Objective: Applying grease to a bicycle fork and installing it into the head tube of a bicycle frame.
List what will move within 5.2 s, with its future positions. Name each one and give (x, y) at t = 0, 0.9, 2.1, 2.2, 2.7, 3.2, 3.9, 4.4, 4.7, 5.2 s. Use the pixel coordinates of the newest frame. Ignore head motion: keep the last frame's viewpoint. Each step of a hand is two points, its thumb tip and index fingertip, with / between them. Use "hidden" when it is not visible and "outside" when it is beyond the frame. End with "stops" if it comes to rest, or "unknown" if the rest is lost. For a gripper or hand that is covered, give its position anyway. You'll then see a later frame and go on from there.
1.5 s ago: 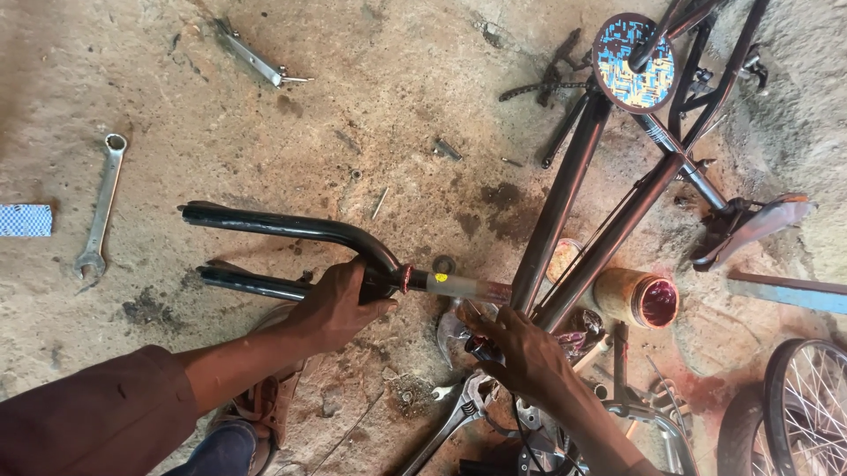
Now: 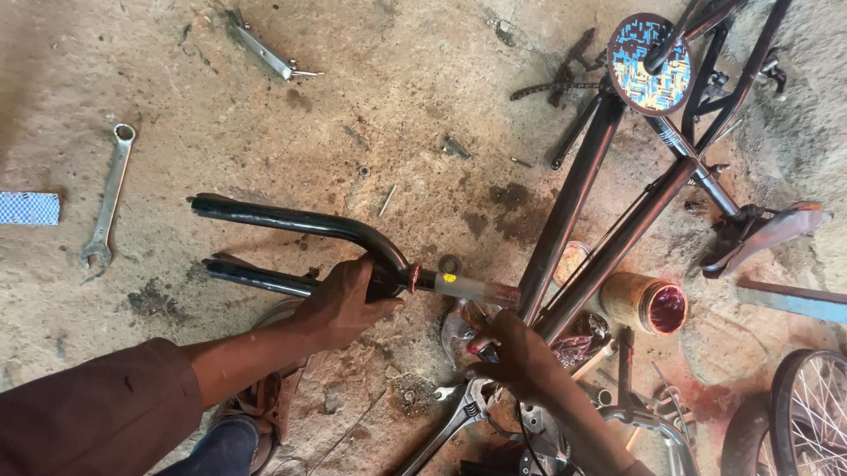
right hand: (470, 368)/(472, 348) (460, 360)/(462, 322) (494, 369)/(482, 332) (496, 370)/(492, 330) (478, 373)/(471, 330) (495, 380)/(483, 331) (483, 390)/(479, 349) (472, 370)/(475, 341) (487, 368)/(483, 349) (481, 371)/(477, 323)

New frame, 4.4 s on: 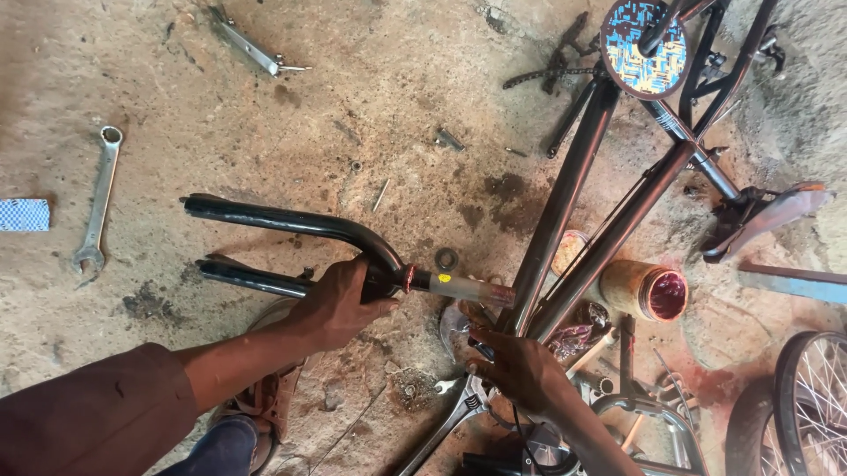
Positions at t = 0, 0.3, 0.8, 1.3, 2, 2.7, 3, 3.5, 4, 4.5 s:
right hand: (471, 363)/(474, 334) (486, 361)/(482, 341) (481, 364)/(475, 316) (474, 358)/(469, 317) (468, 363)/(465, 315) (466, 365)/(464, 321) (468, 359)/(465, 318) (466, 362)/(462, 308) (469, 356)/(469, 320) (471, 371)/(479, 328)

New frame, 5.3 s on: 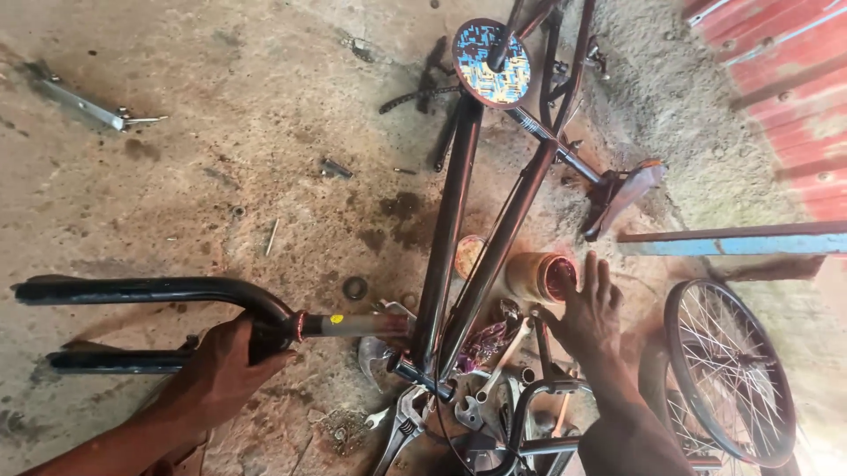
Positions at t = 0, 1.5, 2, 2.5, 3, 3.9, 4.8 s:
right hand: (537, 313)/(564, 268) (414, 346)/(389, 343) (405, 352)/(376, 344) (403, 354)/(382, 341) (400, 350)/(378, 349) (391, 356)/(383, 341) (394, 341)/(390, 353)

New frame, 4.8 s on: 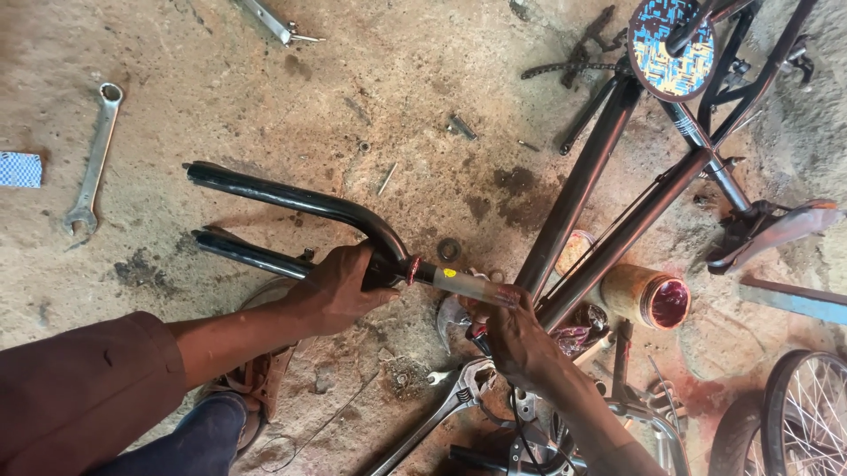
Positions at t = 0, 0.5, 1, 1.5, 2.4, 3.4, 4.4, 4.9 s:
black bicycle fork: (369, 221) (367, 223) (366, 224) (370, 221) (368, 223) (365, 217) (366, 204) (336, 200)
left hand: (400, 297)/(381, 272) (391, 294)/(382, 273) (399, 295)/(379, 272) (397, 296)/(379, 270) (397, 297)/(378, 272) (389, 294)/(379, 276) (390, 273)/(388, 255) (361, 254)/(365, 233)
right hand: (484, 309)/(471, 319) (480, 318)/(487, 305) (478, 320)/(466, 311) (479, 318)/(465, 304) (471, 348)/(476, 311) (504, 390)/(514, 303) (509, 380)/(505, 296) (495, 412)/(486, 327)

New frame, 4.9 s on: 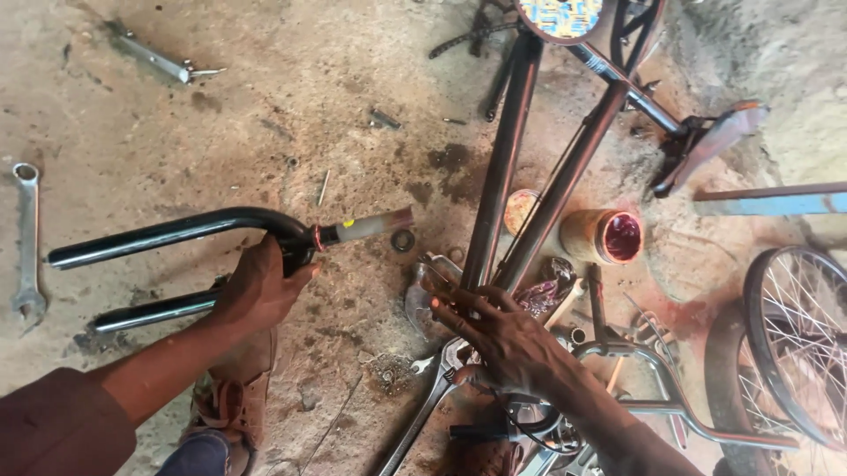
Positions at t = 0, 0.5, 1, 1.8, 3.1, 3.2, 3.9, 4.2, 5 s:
black bicycle fork: (265, 219) (304, 245) (314, 243) (326, 234) (394, 246) (393, 246) (398, 249) (402, 253) (406, 253)
left hand: (304, 265)/(304, 244) (321, 310)/(314, 289) (325, 304)/(316, 284) (337, 292)/(334, 273) (393, 309)/(396, 291) (393, 309)/(395, 291) (394, 315)/(389, 288) (400, 315)/(399, 291) (404, 317)/(399, 294)
right hand: (452, 382)/(434, 305) (621, 374)/(638, 311) (627, 372)/(647, 310) (618, 366)/(637, 309) (570, 348)/(592, 298) (569, 346)/(592, 297) (579, 346)/(601, 306) (574, 344)/(595, 305) (575, 339)/(595, 301)

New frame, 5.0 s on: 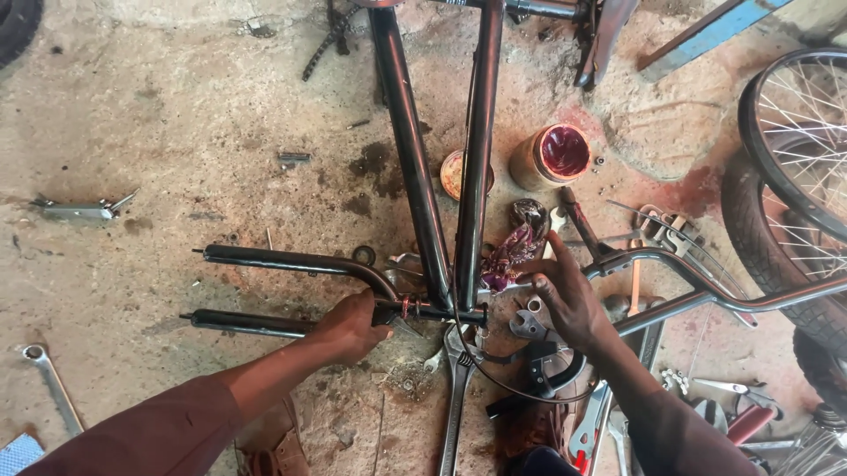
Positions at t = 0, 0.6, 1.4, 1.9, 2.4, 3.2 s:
grease-stained purple rag: (512, 253) (512, 253) (512, 253) (512, 253) (512, 253) (538, 256)
left hand: (385, 329)/(376, 309) (384, 327)/(378, 307) (382, 328)/(369, 304) (376, 332)/(367, 291) stops
right hand: (542, 276)/(554, 229) (540, 261)/(542, 226) (603, 249)/(528, 247) (557, 196)/(569, 160) (521, 269)/(548, 214) (562, 258)/(538, 253)

